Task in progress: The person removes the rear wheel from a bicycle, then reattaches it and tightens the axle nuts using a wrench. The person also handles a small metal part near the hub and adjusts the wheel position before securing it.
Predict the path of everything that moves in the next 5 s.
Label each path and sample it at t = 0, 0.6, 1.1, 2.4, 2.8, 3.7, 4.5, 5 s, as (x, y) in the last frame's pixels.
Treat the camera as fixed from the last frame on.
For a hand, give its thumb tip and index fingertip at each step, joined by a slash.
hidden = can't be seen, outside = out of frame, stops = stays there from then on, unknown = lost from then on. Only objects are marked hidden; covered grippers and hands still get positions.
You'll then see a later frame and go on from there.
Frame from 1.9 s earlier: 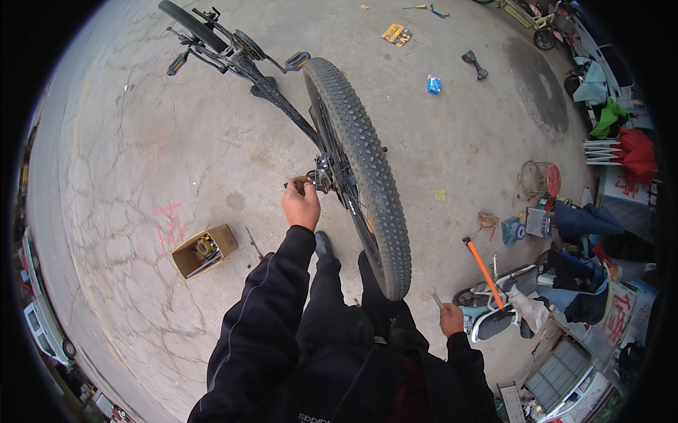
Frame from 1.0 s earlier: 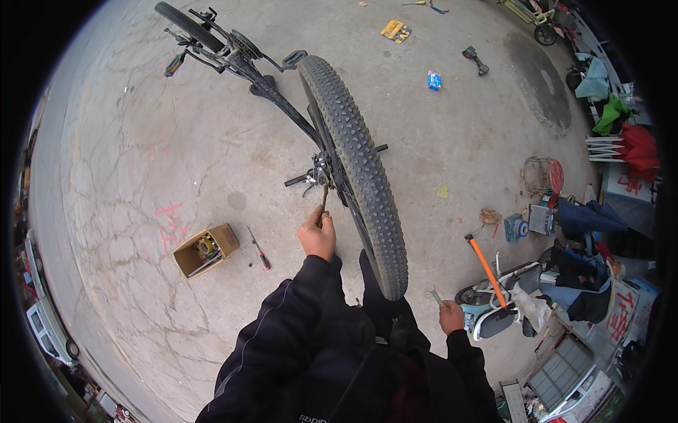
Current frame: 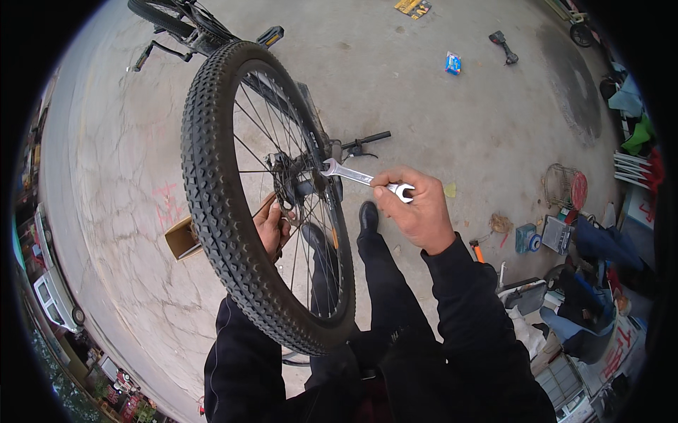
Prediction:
silver open-end wrench: (367, 180) (355, 199) (350, 203) (359, 202) (357, 200) (349, 182) (383, 187) (377, 168)
right hand: (385, 196)/(384, 188) (370, 219)/(366, 214) (363, 232)/(363, 229) (367, 212)/(359, 204) (366, 213)/(356, 203) (348, 166)/(353, 172) (380, 180)/(411, 152) (377, 159)/(408, 127)

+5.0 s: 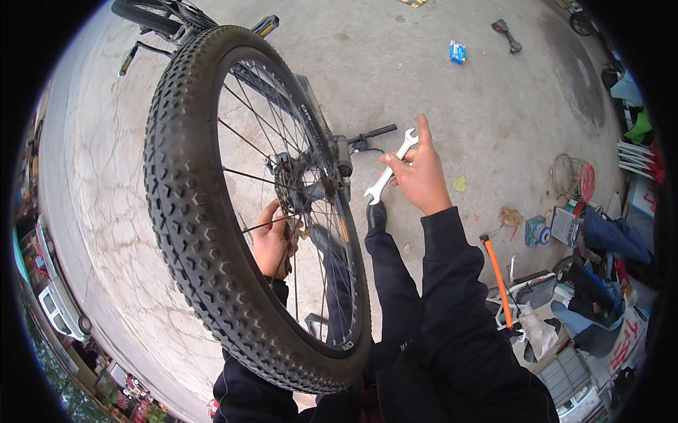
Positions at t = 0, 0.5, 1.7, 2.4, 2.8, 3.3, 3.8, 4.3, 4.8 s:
silver open-end wrench: (391, 167) (368, 158) (377, 202) (362, 167) (362, 158) (364, 193) (351, 199) (368, 179) (353, 148)
right hand: (391, 157)/(423, 120) (369, 145)/(391, 121) (386, 217)/(387, 203) (358, 163)/(363, 162) (364, 130)/(367, 145) (384, 193)/(383, 201) (336, 189)/(349, 195) (358, 170)/(364, 174) (346, 126)/(351, 140)

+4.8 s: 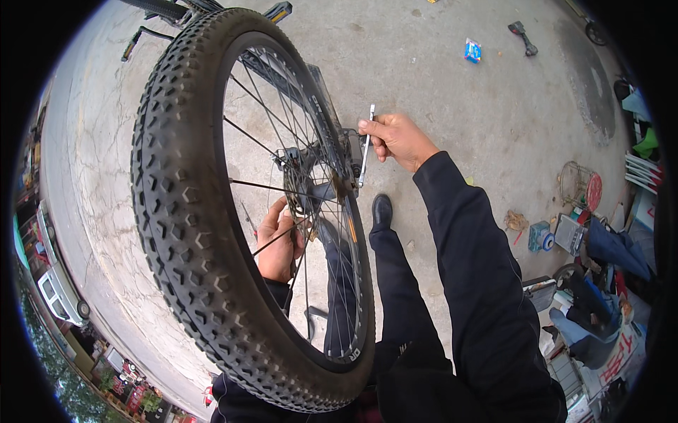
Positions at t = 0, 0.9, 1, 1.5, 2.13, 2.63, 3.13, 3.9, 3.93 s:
silver open-end wrench: (367, 146) (369, 216) (353, 193) (377, 177) (361, 213) (380, 167) (392, 197) (412, 200) (413, 200)
right hand: (360, 122)/(365, 136) (358, 207)/(364, 206) (339, 182)/(352, 186) (388, 159)/(385, 171) (348, 201)/(355, 195) (391, 145)/(388, 156) (410, 187)/(403, 194) (440, 216)/(433, 203) (442, 218)/(434, 205)

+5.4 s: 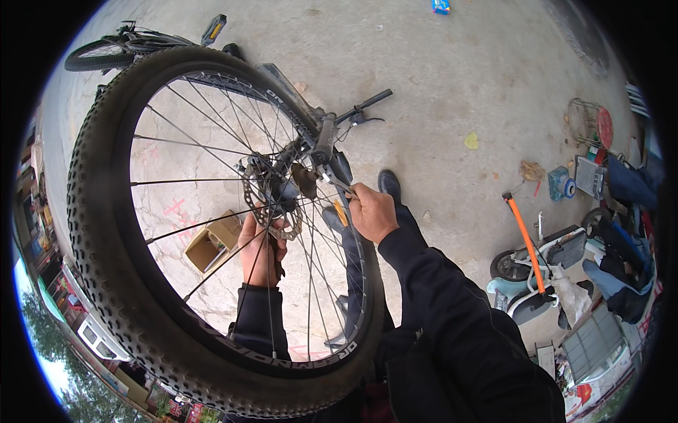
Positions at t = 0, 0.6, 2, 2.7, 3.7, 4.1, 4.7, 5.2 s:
silver open-end wrench: (343, 187) (343, 186) (347, 189) (360, 190) (345, 186) (343, 183) (348, 180) (350, 181)
left hand: (261, 216)/(263, 203) (265, 216)/(266, 201) (271, 210)/(272, 196) (267, 216)/(264, 201) (268, 221)/(265, 202) (267, 215)/(266, 200) (278, 209)/(278, 195) (289, 208)/(291, 192)
right hand: (354, 198)/(352, 192) (348, 193)/(349, 200) (359, 204)/(351, 214) (360, 197)/(376, 205) (345, 194)/(359, 202) (345, 194)/(356, 201) (354, 187)/(357, 209) (355, 200)/(356, 211)

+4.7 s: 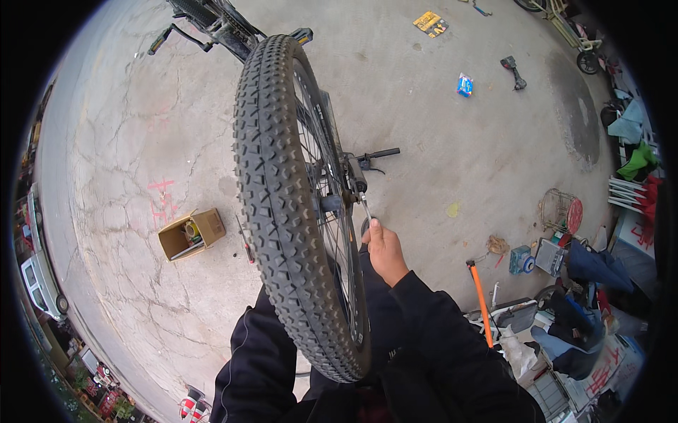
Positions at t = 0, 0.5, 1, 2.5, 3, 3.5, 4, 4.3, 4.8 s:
silver open-end wrench: (368, 213) (375, 213) (367, 222) (382, 223) (364, 213) (357, 210) (365, 211) (371, 207) (406, 252)
right hand: (372, 219)/(365, 238) (376, 228)/(370, 238) (371, 235)/(372, 242) (386, 233)/(379, 253) (369, 222)/(364, 237) (360, 218)/(357, 233) (372, 217)/(362, 237) (371, 214)/(366, 234) (401, 259)/(399, 271)

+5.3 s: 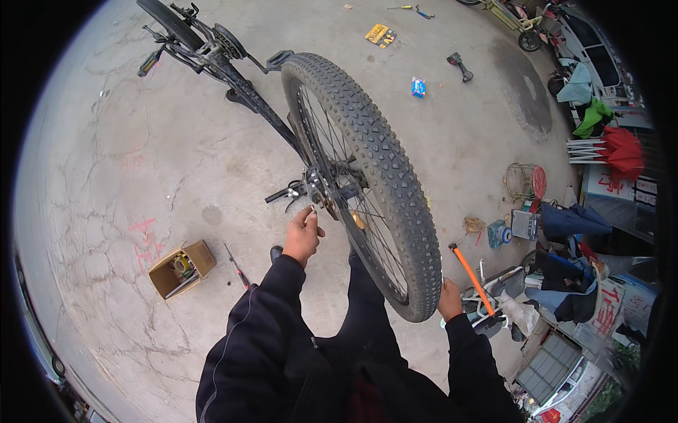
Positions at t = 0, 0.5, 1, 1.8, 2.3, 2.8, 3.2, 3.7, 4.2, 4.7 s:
silver open-end wrench: (393, 285) (385, 328) (347, 307) (259, 281) (281, 328) (316, 228) (320, 222) (323, 234) (322, 244) (328, 248)
dark metal wrench: (314, 210) (215, 287) (223, 284) (253, 271) (281, 323) (287, 306) (292, 289) (301, 263) (299, 269) (301, 273)
bicycle wheel with knobby tire: (362, 185) (362, 185) (362, 185) (362, 185) (383, 228) (369, 209) (368, 202) (365, 199) (368, 203) (372, 205)
left hand: (312, 214)/(313, 209) (216, 287)/(215, 281) (182, 275)/(183, 273) (252, 272)/(265, 272) (334, 146)/(379, 114) (325, 138)/(351, 105) (329, 146)/(355, 110) (327, 141)/(353, 107) (326, 138)/(349, 104) (326, 133)/(352, 104)
right hand: (434, 279)/(430, 287) (380, 337)/(380, 341) (344, 305)/(347, 312) (237, 278)/(238, 284) (270, 324)/(272, 332) (313, 249)/(317, 250) (317, 244)/(323, 243) (326, 257)/(329, 258) (320, 263)/(323, 262) (322, 253)/(321, 263)

